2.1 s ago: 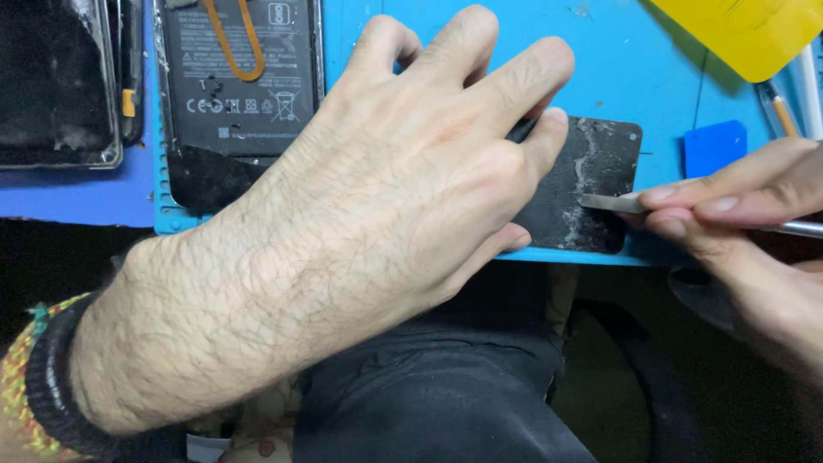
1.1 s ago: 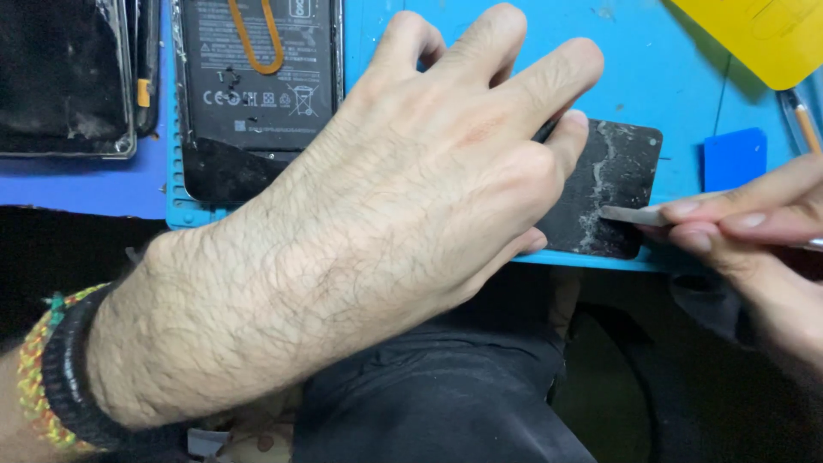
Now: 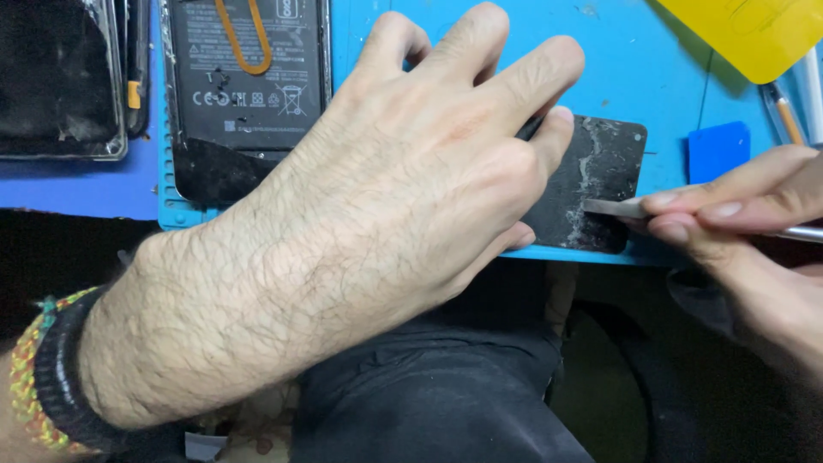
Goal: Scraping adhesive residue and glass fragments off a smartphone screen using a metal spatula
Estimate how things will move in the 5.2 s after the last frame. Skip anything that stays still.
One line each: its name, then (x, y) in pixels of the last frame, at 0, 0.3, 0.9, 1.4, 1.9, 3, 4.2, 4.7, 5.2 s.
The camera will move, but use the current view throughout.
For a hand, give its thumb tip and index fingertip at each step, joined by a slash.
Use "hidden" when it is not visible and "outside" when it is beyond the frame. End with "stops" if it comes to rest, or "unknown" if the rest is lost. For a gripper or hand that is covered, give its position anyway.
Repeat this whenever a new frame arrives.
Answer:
metal spatula: (634, 208) (638, 215) (649, 211) (657, 216) (649, 219) (652, 218) (641, 224) (638, 222) (633, 224)
left hand: (520, 237)/(524, 121) (524, 237)/(530, 116) (520, 237)/(519, 126) (522, 236)/(510, 138) stops
right hand: (667, 222)/(707, 229) (672, 216)/(710, 229) (676, 224)/(723, 231) (692, 225)/(740, 219) (689, 218)/(695, 229) (683, 220)/(705, 228) (679, 223)/(722, 230) (678, 224)/(728, 227) (672, 228)/(713, 240)

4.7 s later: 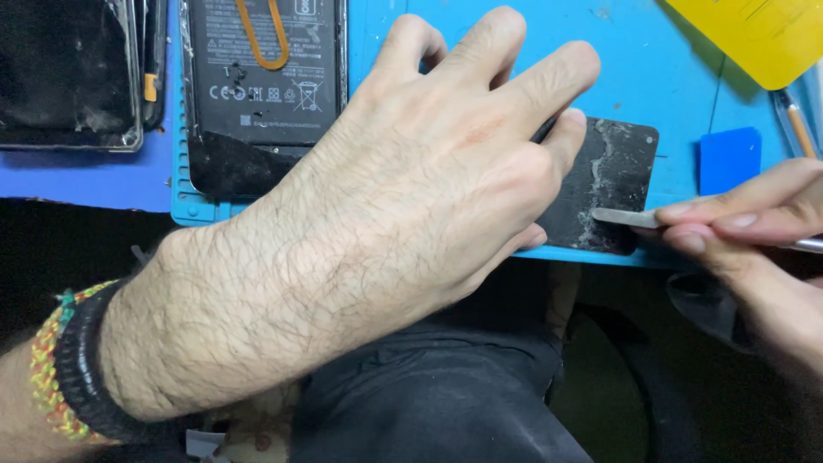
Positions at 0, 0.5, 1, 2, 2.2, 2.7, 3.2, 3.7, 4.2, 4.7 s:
metal spatula: (644, 220) (639, 222) (638, 221) (646, 228) (649, 228) (771, 198) outside outside outside outside
left hand: (532, 232)/(523, 131) (533, 233)/(523, 134) (530, 235)/(524, 132) (537, 233)/(523, 132) (535, 233)/(530, 126) (540, 239)/(527, 146) (538, 232)/(564, 138) (559, 249)/(556, 198) (573, 237)/(581, 186) (568, 231)/(580, 186)
right hand: (685, 223)/(735, 226) (678, 226)/(719, 239) (675, 234)/(716, 240) (676, 233)/(727, 250) (682, 233)/(717, 251) (807, 193)/(755, 189) (809, 153)/outside (751, 183)/(807, 167) (738, 180)/(783, 183) (733, 182)/(765, 180)

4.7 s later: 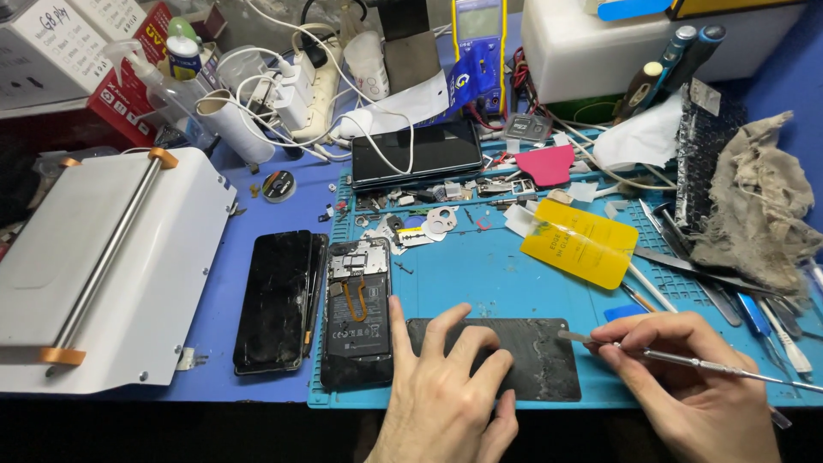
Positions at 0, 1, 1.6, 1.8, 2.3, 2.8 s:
left hand: (508, 395)/(503, 368) (510, 385)/(502, 330) (507, 395)/(498, 324) (509, 397)/(500, 312) (508, 395)/(495, 327) (511, 395)/(500, 321)

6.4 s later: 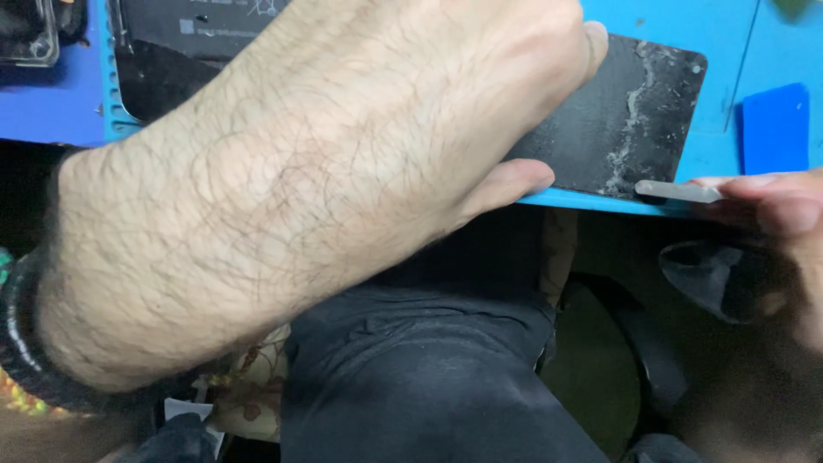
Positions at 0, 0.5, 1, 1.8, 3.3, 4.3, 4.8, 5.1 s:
metal spatula: (701, 194) (703, 190) (695, 196) (690, 193) (682, 195) (700, 199) stops
left hand: (373, 114)/(355, 61) (376, 106)/(359, 56) (386, 109)/(369, 62) (394, 117)/(379, 72) (511, 159)/(495, 69) (538, 173)/(517, 90) stops
right hand: (788, 197)/(733, 188) (779, 189)/(728, 188) (776, 198)/(728, 195) (760, 194)/(727, 199) (759, 190)/(715, 190) (769, 198)/(720, 200) stops

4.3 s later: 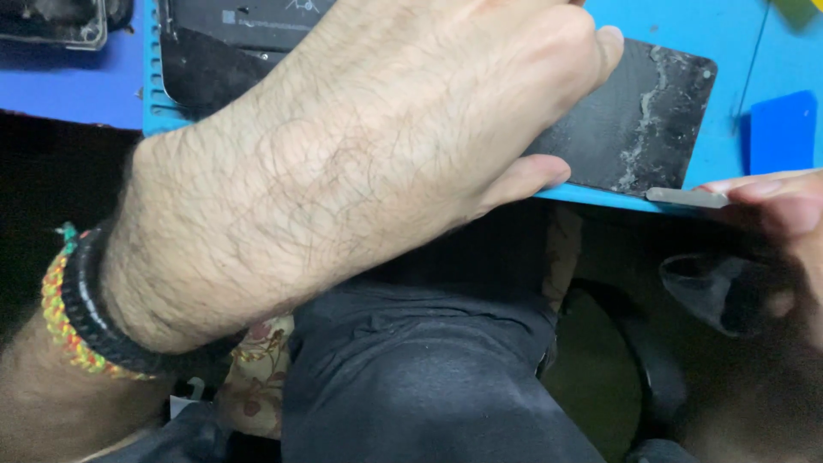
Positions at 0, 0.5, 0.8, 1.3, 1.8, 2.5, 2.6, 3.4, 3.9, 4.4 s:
metal spatula: (711, 199) (711, 198) (708, 196) (699, 200) (696, 186) (682, 194) (696, 195) stops
left hand: (551, 169)/(532, 88) (549, 166)/(531, 90) (549, 171)/(534, 85) (550, 169)/(536, 82) (555, 167)/(541, 77) (553, 172)/(552, 71) (554, 177)/(553, 66) (551, 181)/(549, 70) (551, 180)/(554, 67) (553, 176)/(545, 72)
right hand: (781, 198)/(732, 200) (781, 193)/(734, 198) (778, 194)/(730, 197) (780, 199)/(726, 196) (772, 181)/(727, 182) (746, 175)/(708, 185) (759, 179)/(715, 189) (757, 188)/(727, 192) (760, 183)/(732, 190) (753, 184)/(718, 191)

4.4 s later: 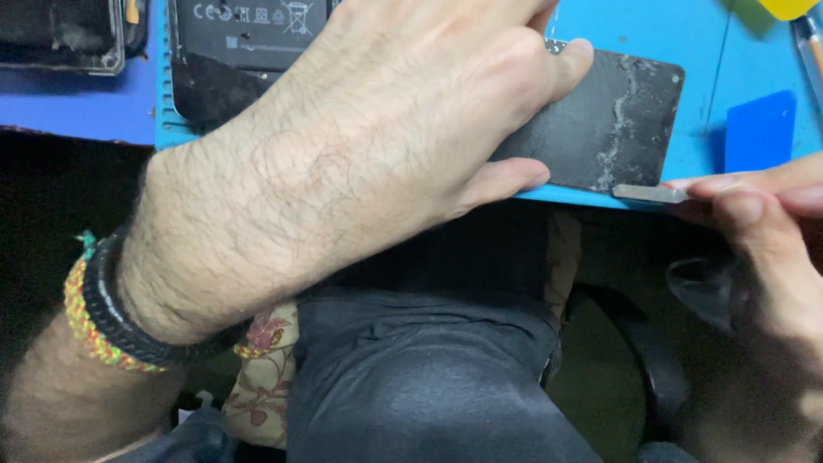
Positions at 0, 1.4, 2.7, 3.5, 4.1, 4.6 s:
right hand: (726, 184)/(696, 192) (721, 188)/(719, 194) (721, 186)/(705, 193) (723, 186)/(717, 196) (722, 190)/(692, 191) (729, 186)/(718, 193)

